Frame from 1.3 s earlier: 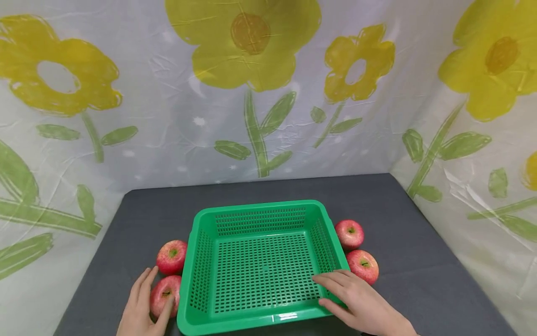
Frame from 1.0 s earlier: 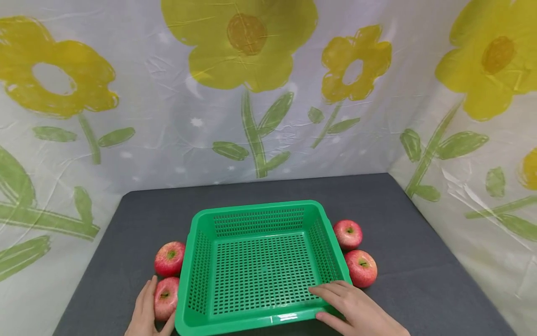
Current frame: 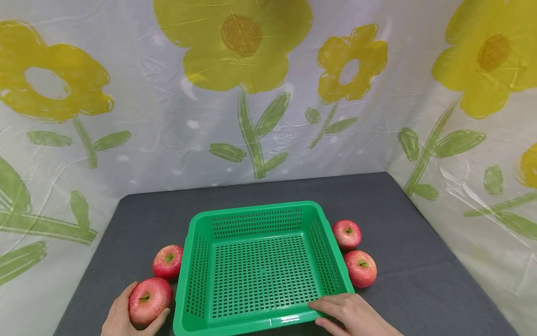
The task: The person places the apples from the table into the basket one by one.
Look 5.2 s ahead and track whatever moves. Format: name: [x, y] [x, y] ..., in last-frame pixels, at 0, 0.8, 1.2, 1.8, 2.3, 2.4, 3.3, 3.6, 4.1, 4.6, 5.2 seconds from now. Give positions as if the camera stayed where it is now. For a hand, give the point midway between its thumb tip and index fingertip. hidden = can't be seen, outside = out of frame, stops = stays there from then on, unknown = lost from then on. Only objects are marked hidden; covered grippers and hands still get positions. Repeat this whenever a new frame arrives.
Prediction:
red apple: [150, 301] [186, 244] [220, 230] [238, 231] [241, 238] [241, 238] [242, 246] [241, 246] [241, 248] stops
left hand: [148, 295] [186, 242] [218, 229] [236, 231] [240, 237] [240, 238] [240, 246] [241, 246] [240, 250] [234, 234] [172, 222]

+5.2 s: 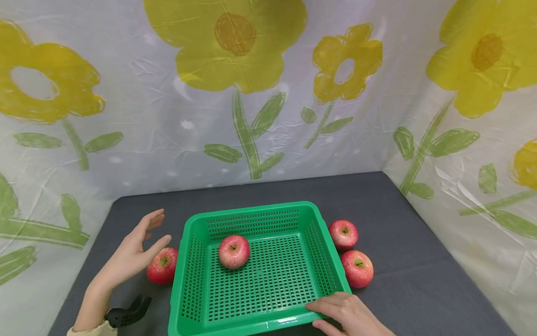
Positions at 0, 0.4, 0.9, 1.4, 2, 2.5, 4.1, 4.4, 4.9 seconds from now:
red apple: [163, 266] [163, 266] [163, 266] [165, 264] [162, 233] [203, 216] [272, 241] stops
left hand: [166, 224] [158, 253] [169, 258] [169, 260] [166, 228] [207, 213] [275, 241] stops

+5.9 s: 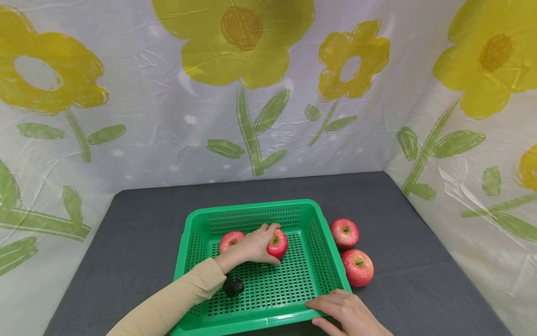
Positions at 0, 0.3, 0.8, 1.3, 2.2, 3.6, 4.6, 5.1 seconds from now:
red apple: [357, 268] [357, 268] [357, 268] [357, 268] [357, 268] [355, 265] [354, 238] [300, 241]
left hand: [277, 244] [276, 235] [226, 215] [169, 241] [183, 245] unknown

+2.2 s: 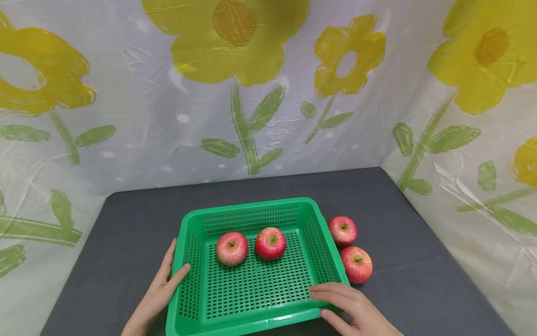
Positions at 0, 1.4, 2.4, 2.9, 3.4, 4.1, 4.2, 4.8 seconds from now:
red apple: [356, 265] [354, 262] [353, 236] [300, 240] [262, 254] [237, 283] [236, 286] [234, 295]
right hand: [310, 300] [347, 258] [344, 232] [290, 238] [251, 255] [227, 285] [226, 288] [226, 297]

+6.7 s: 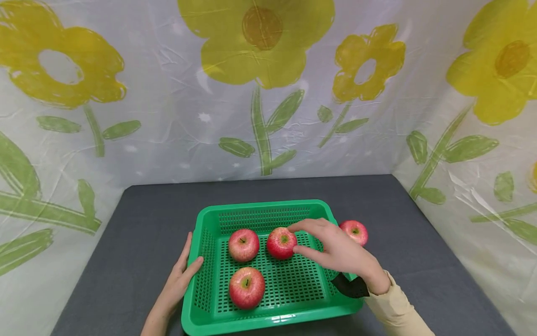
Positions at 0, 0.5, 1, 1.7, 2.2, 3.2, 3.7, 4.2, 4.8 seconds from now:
red apple: [353, 234] [353, 234] [353, 234] [352, 234] [354, 234] [353, 222] [321, 241] [302, 259] [291, 276]
right hand: [286, 242] [346, 216] [344, 231] [343, 230] [345, 230] [344, 219] [310, 243] [290, 262] [282, 279]

